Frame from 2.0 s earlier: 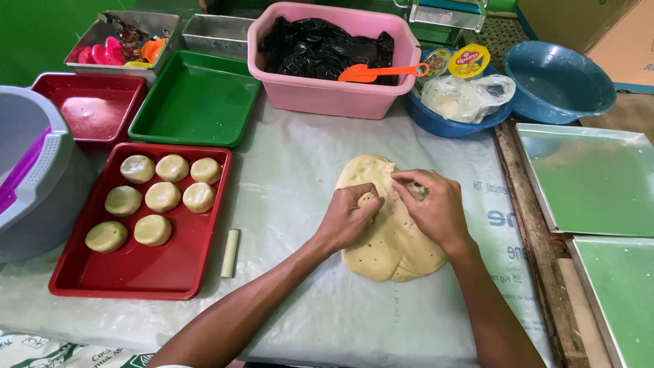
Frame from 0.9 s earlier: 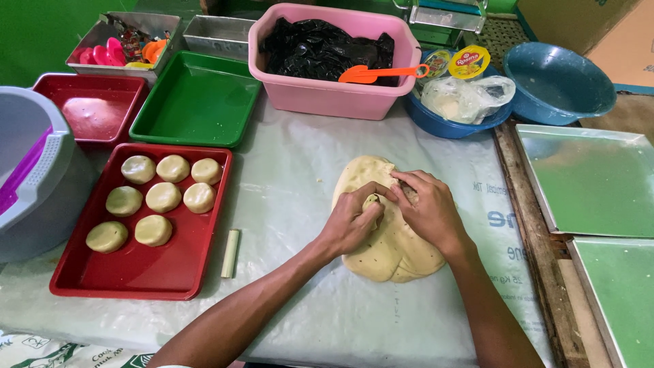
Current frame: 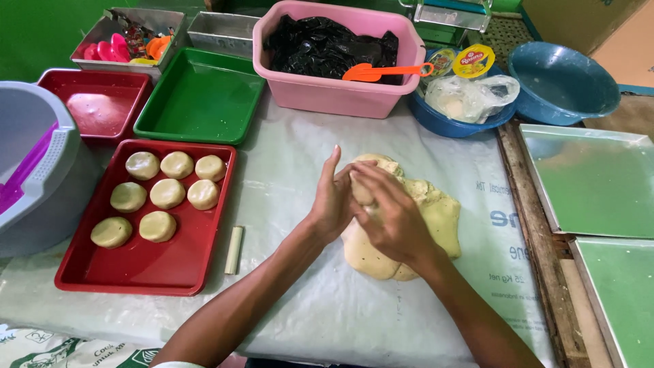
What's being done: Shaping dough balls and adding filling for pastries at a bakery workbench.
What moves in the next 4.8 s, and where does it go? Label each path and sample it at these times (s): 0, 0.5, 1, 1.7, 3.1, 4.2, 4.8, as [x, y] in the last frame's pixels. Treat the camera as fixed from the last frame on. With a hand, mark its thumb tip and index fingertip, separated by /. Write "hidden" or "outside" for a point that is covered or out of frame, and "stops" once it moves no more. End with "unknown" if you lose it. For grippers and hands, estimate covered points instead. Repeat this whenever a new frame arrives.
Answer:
small pale dough ball: [362, 190] [357, 197] [351, 198] [360, 196] [342, 195] [378, 189] [378, 198]
left hand: [334, 145]/[377, 163] [316, 145]/[371, 146] [324, 173]/[340, 117] [355, 216]/[351, 112] [316, 137]/[333, 133] [376, 184]/[380, 191] [378, 200]/[377, 206]
right hand: [352, 202]/[351, 175] [341, 184]/[341, 190] [359, 185]/[362, 147] [378, 181]/[351, 165] [331, 220]/[338, 165] [355, 192]/[362, 166] [351, 203]/[356, 167]

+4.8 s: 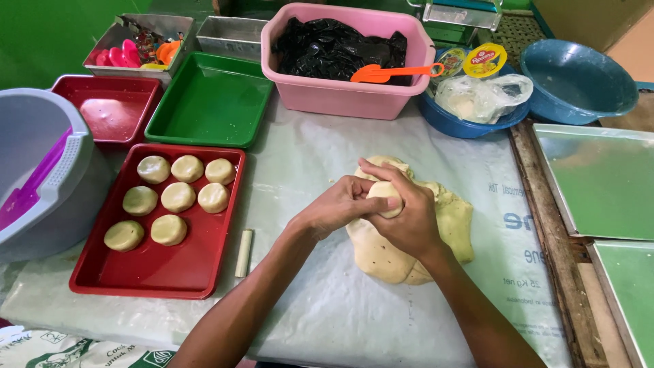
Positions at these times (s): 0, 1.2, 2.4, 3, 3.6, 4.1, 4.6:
small pale dough ball: [384, 199] [383, 201] [380, 201] [386, 197] [369, 183] [366, 188] [365, 191]
left hand: [384, 202]/[384, 207] [383, 189]/[379, 155] [383, 191]/[370, 148] [390, 199]/[375, 157] [395, 198]/[392, 177] [392, 207]/[388, 195] [390, 211]/[386, 201]
right hand: [357, 205]/[362, 168] [355, 207]/[362, 169] [353, 211]/[358, 168] [362, 203]/[371, 186] [360, 192]/[371, 166] [377, 195]/[362, 170] [361, 196]/[350, 182]

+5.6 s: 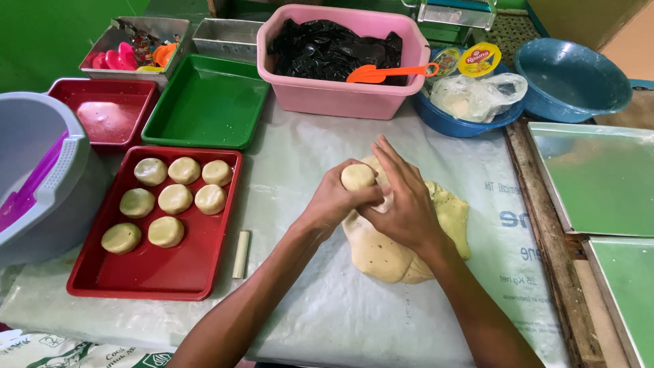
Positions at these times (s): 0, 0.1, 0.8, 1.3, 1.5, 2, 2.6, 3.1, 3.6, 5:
small pale dough ball: [358, 178] [355, 175] [376, 185] [385, 198] [385, 200] [384, 194] [366, 183] [364, 187] stops
left hand: [385, 195]/[375, 177] [371, 166]/[370, 169] [389, 186]/[369, 150] [385, 184]/[368, 149] [388, 188]/[368, 149] [390, 194]/[372, 150] [398, 195]/[392, 177] [398, 209]/[388, 190] [395, 196]/[383, 195] [391, 202]/[382, 199]
right hand: [362, 197]/[374, 148] [349, 201]/[371, 148] [358, 197]/[367, 159] [353, 195]/[368, 187] [357, 200]/[359, 178] [358, 195]/[367, 181] [367, 185]/[371, 167] [374, 189]/[357, 168] [360, 198]/[359, 163] [361, 196]/[354, 177]

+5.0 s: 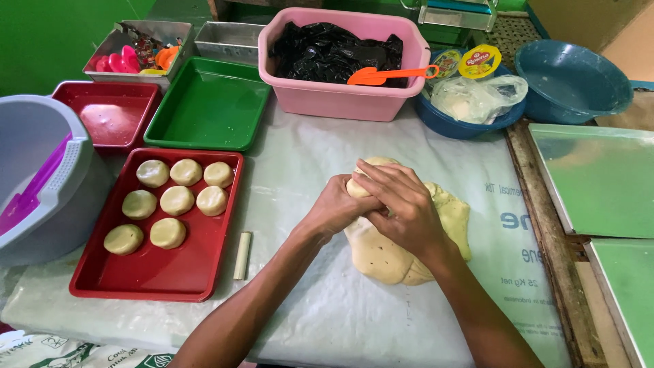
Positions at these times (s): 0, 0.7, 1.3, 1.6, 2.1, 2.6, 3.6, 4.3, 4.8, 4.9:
small pale dough ball: [361, 187] [364, 192] [364, 190] [355, 171] [377, 178] [390, 197] [366, 183] [360, 188] stops
left hand: [391, 202]/[381, 199] [392, 206]/[381, 201] [393, 205]/[384, 195] [356, 156]/[371, 150] [378, 175]/[363, 145] [388, 196]/[365, 156] [390, 189]/[387, 163] [386, 201]/[377, 163] [385, 201]/[373, 164] [383, 200]/[371, 165]
right hand: [360, 196]/[353, 177] [357, 196]/[351, 180] [357, 199]/[353, 172] [348, 203]/[370, 150] [361, 189]/[379, 163] [356, 199]/[371, 188] [362, 189]/[374, 168] [355, 197]/[347, 179] stops

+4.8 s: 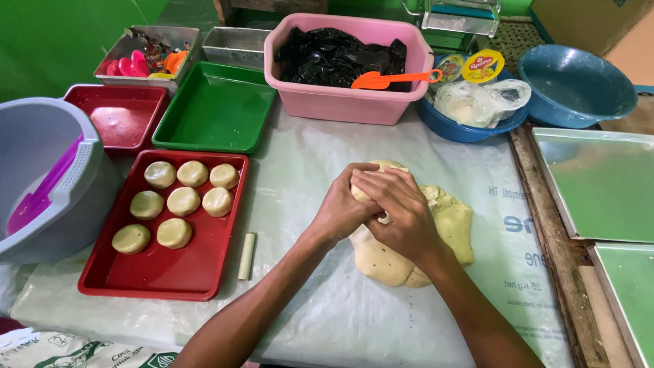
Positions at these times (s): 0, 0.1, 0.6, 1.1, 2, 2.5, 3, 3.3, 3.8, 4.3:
small pale dough ball: [365, 189] [364, 190] [365, 188] [369, 180] [363, 194] [363, 196] [366, 202] [362, 200] [367, 184] [366, 194]
left hand: [390, 204]/[377, 168] [387, 202]/[376, 168] [384, 202]/[371, 165] [359, 166]/[374, 190] [374, 192]/[371, 188] [379, 200]/[377, 189] [377, 206]/[372, 193] [368, 197]/[370, 191] [348, 173]/[362, 201] [373, 189]/[373, 197]
right hand: [360, 200]/[351, 181] [359, 201]/[352, 182] [364, 200]/[357, 181] [361, 193]/[362, 162] [357, 220]/[354, 180] [351, 218]/[353, 180] [349, 220]/[349, 189] [349, 224]/[348, 187] [359, 201]/[366, 167] [374, 181]/[369, 176]

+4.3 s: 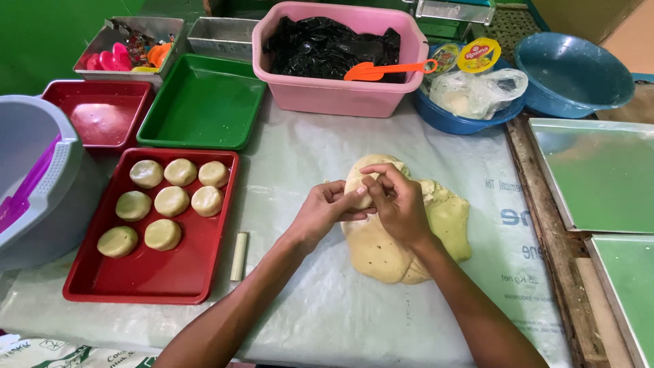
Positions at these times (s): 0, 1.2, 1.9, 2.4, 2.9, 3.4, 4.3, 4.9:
small pale dough ball: [359, 193] [361, 205] [353, 193] [345, 196] [345, 197] [344, 196] [342, 189] [360, 204]
left hand: [367, 188]/[367, 196] [370, 203]/[352, 170] [372, 200]/[369, 180] [380, 209]/[364, 198] [372, 214]/[362, 206] [376, 213]/[365, 197] [345, 176]/[356, 171] [365, 200]/[351, 159]
right hand: [367, 180]/[362, 175] [344, 216]/[344, 191] [340, 219]/[347, 181] [356, 202]/[348, 183] [348, 207]/[332, 191] [350, 202]/[338, 179] [340, 214]/[353, 162] [343, 214]/[351, 183]

